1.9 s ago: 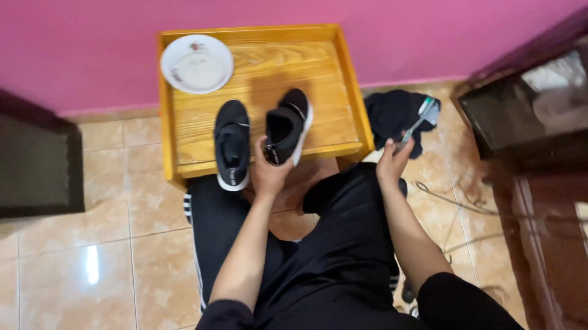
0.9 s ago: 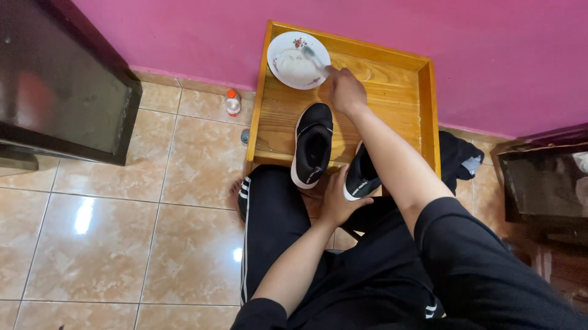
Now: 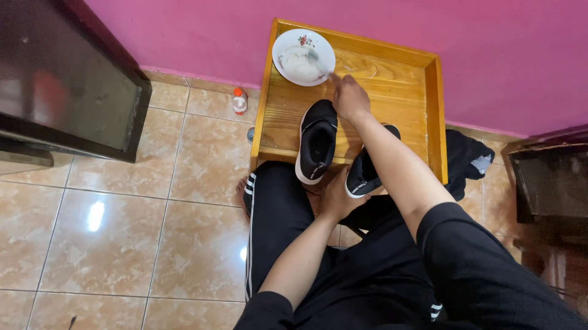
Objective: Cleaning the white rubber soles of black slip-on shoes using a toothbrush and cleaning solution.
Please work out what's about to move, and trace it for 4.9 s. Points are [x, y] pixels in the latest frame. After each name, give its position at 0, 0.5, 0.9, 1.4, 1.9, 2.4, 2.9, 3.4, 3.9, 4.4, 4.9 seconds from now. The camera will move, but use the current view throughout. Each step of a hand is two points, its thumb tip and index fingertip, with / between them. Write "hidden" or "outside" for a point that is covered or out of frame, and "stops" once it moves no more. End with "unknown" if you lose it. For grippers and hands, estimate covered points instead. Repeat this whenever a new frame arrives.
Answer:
black slip-on shoe with white sole: [369, 165] [369, 164] [368, 160] [367, 158] [368, 158] [376, 157] [371, 149] [374, 149] [381, 152] stops
green toothbrush: [323, 68] [326, 71] [330, 70] [327, 77] [334, 74] [431, 124] [377, 192] [374, 192] [387, 188] [406, 180] [408, 187]
left hand: [373, 199]/[355, 171] [371, 192]/[345, 169] [368, 187]/[340, 168] [364, 185]/[342, 158] [368, 187]/[351, 162] [362, 180]/[346, 168] [351, 173]/[345, 164] [345, 180]/[349, 162] [356, 183]/[352, 164] [353, 184]/[357, 167] [345, 183]/[353, 171]
right hand: [337, 91]/[330, 76] [339, 95]/[334, 77] [343, 94]/[337, 76] [342, 97]/[334, 80] [348, 98]/[336, 67] [429, 158]/[433, 136] [389, 221]/[389, 204] [388, 220]/[386, 203] [398, 214]/[390, 209] [414, 201]/[406, 200] [430, 209]/[417, 199]

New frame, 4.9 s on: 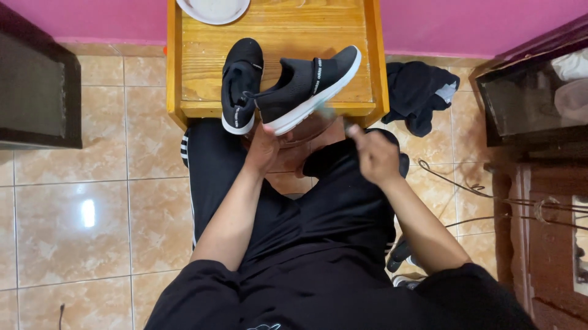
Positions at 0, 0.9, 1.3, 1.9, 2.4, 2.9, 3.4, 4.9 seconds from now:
black slip-on shoe with white sole: [306, 88] [295, 93] [289, 87] [290, 92] [306, 102] [304, 102] [312, 103] [293, 85]
green toothbrush: [340, 123] [375, 142] [388, 142] [365, 155] [367, 101] [383, 107] [362, 117] [310, 135]
left hand: [266, 127]/[283, 115] [257, 115]/[272, 114] [247, 111]/[269, 120] [249, 110]/[267, 119] [257, 115]/[280, 118] [249, 121]/[275, 113] [265, 125]/[277, 106] [277, 119]/[285, 116]
right hand: [365, 142]/[351, 134] [377, 159]/[363, 150] [367, 174]/[363, 179] [354, 167]/[352, 164] [372, 131]/[375, 109] [388, 134]/[388, 116] [375, 141]/[371, 131] [331, 157]/[327, 158]

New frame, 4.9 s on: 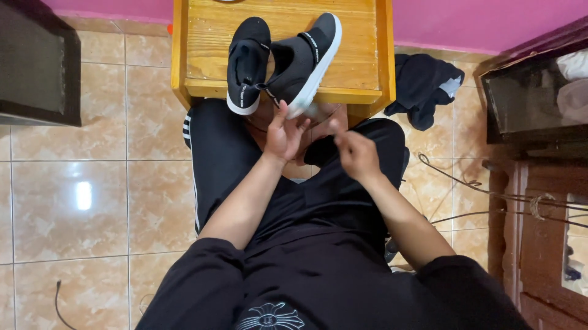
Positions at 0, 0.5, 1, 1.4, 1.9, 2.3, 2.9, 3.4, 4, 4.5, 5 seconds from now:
black slip-on shoe with white sole: [303, 64] [303, 69] [320, 74] [326, 79] [329, 80] [326, 78] [328, 86] [319, 84] [318, 94] stops
green toothbrush: [317, 117] [337, 95] [333, 90] [331, 92] [359, 91] [331, 122] [359, 106] [392, 87] [364, 108] [382, 92] [386, 91]
left hand: [285, 99]/[293, 96] [284, 101]/[300, 97] [297, 103]/[304, 91] [301, 105]/[305, 91] [288, 104]/[300, 92] [284, 103]/[298, 92] [278, 100]/[297, 91] [266, 99]/[281, 81] stops
right hand: [338, 140]/[334, 141] [351, 122]/[344, 109] [347, 118]/[341, 101] [347, 119]/[342, 122] [370, 121]/[366, 125] [350, 145]/[342, 148] [379, 129]/[371, 121] [403, 114]/[402, 95] [377, 127]/[373, 123] [398, 116]/[392, 106] [400, 118]/[396, 98]

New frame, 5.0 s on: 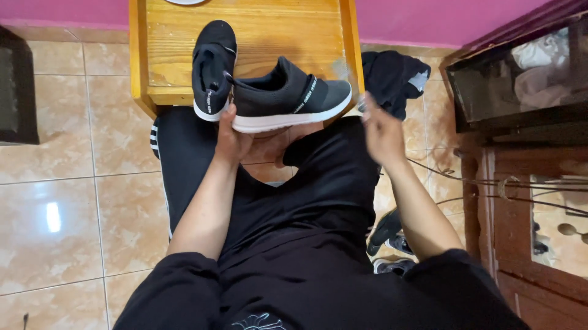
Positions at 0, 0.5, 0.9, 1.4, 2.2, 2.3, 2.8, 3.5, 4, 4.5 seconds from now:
black slip-on shoe with white sole: [288, 98] [284, 94] [284, 94] [282, 93] [294, 89] [296, 92] [300, 112] [301, 116] [292, 116] [290, 115]
green toothbrush: [353, 89] [359, 89] [336, 112] [330, 118] [319, 103] [298, 122] [328, 95] [319, 93] [323, 102] [329, 104]
left hand: [229, 102]/[246, 87] [227, 103]/[243, 86] [226, 103]/[241, 86] [226, 103]/[242, 87] [254, 100]/[272, 90] [255, 100]/[270, 93] [266, 100]/[277, 107] [274, 105]/[283, 112] [259, 99]/[267, 104] [253, 100]/[265, 109]
right hand: [368, 114]/[363, 95] [375, 120]/[368, 102] [355, 135]/[349, 123] [348, 139]/[341, 132] [328, 133]/[327, 117] [313, 143]/[307, 137] [348, 119]/[340, 108] [342, 117]/[332, 108] [345, 122]/[343, 120] [349, 124]/[346, 123]

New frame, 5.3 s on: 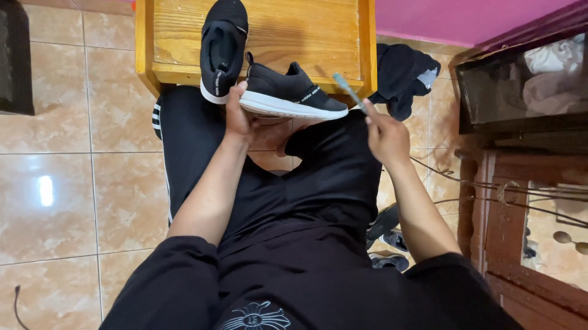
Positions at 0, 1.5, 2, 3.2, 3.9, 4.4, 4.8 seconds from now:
black slip-on shoe with white sole: [288, 93] [285, 87] [290, 85] [293, 83] [295, 83] [293, 88] [292, 96]
green toothbrush: [351, 93] [360, 101] [365, 97] [364, 89] [362, 84] [361, 76] [346, 88]
left hand: [244, 77]/[251, 86] [233, 79]/[249, 70] [240, 88]/[256, 74] [242, 94]/[239, 69] [245, 102]/[237, 78] [248, 108]/[240, 87] [251, 115]/[240, 97]
right hand: [370, 119]/[363, 108] [369, 129]/[368, 110] [371, 126]/[372, 108] [366, 120]/[369, 102] [364, 112]/[368, 96] [363, 109]/[367, 88] [352, 117]/[353, 97]

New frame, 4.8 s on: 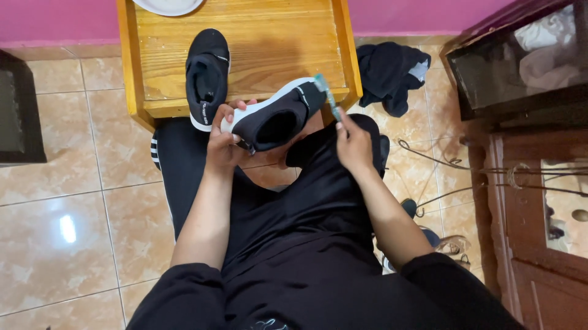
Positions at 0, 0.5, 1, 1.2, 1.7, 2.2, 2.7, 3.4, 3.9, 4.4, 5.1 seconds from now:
black slip-on shoe with white sole: [277, 116] [277, 119] [272, 117] [270, 118] [273, 121] [278, 138] [290, 138] [289, 115] [285, 112] [281, 111] [273, 106]
green toothbrush: [330, 99] [305, 127] [295, 126] [291, 118] [279, 131] [296, 121] [315, 106] [307, 118] [297, 122] [303, 109] [322, 97]
left hand: [240, 139]/[227, 124] [250, 142]/[237, 129] [251, 140]/[241, 125] [254, 142]/[245, 123] [258, 142]/[236, 106] [263, 142]/[245, 101] [273, 151]/[243, 105] [267, 130]/[228, 104] [263, 128]/[223, 105] [257, 126]/[221, 105] [242, 113]/[237, 103]
right hand: [340, 126]/[338, 107] [320, 147]/[315, 133] [313, 145]/[305, 133] [312, 139]/[305, 126] [306, 157]/[295, 140] [317, 146]/[309, 131] [313, 147]/[320, 115] [324, 147]/[325, 115] [322, 152]/[310, 131] [326, 142]/[317, 119] [336, 126]/[331, 104]

